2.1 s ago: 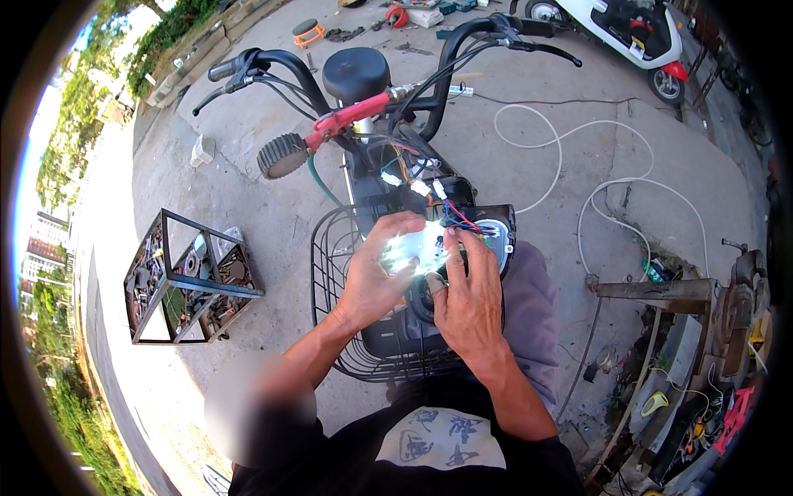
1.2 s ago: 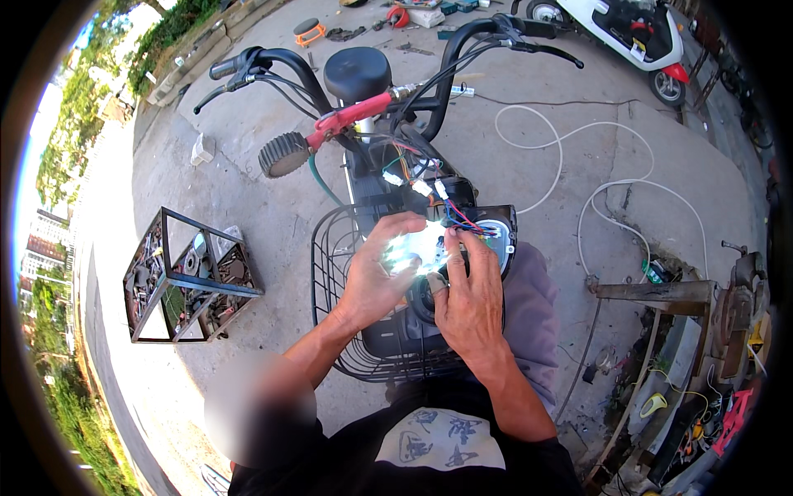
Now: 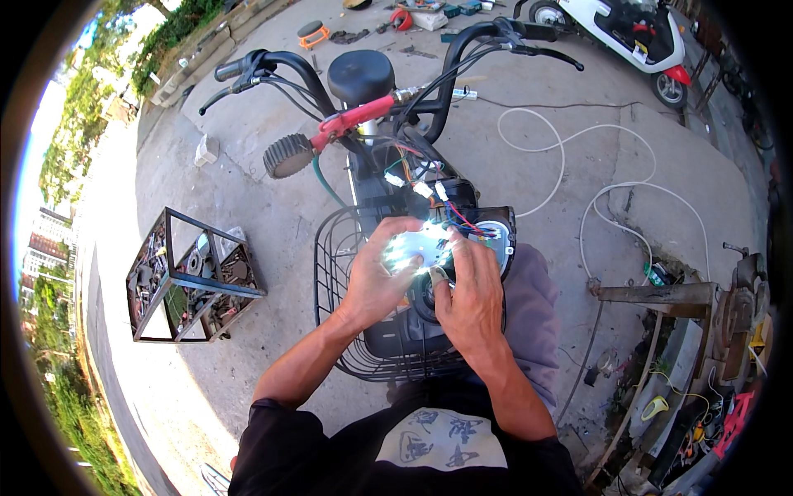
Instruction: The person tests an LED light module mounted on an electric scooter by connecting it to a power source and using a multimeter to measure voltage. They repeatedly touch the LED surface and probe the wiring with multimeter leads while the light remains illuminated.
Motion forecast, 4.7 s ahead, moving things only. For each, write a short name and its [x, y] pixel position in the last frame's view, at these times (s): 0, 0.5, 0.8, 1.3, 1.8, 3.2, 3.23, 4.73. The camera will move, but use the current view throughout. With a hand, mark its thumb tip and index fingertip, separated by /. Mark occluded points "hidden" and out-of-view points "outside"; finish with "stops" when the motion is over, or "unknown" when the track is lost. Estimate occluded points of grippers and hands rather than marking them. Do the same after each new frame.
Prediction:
left hand: [415, 260]/[419, 227] [417, 256]/[412, 208] [419, 253]/[419, 212] [426, 252]/[423, 224] stops
right hand: [445, 276]/[453, 230] [444, 271]/[451, 228] [444, 273]/[451, 229] [446, 273]/[449, 232] [445, 274]/[447, 234] [461, 298]/[485, 265] [467, 297]/[498, 267] [484, 260]/[506, 242]

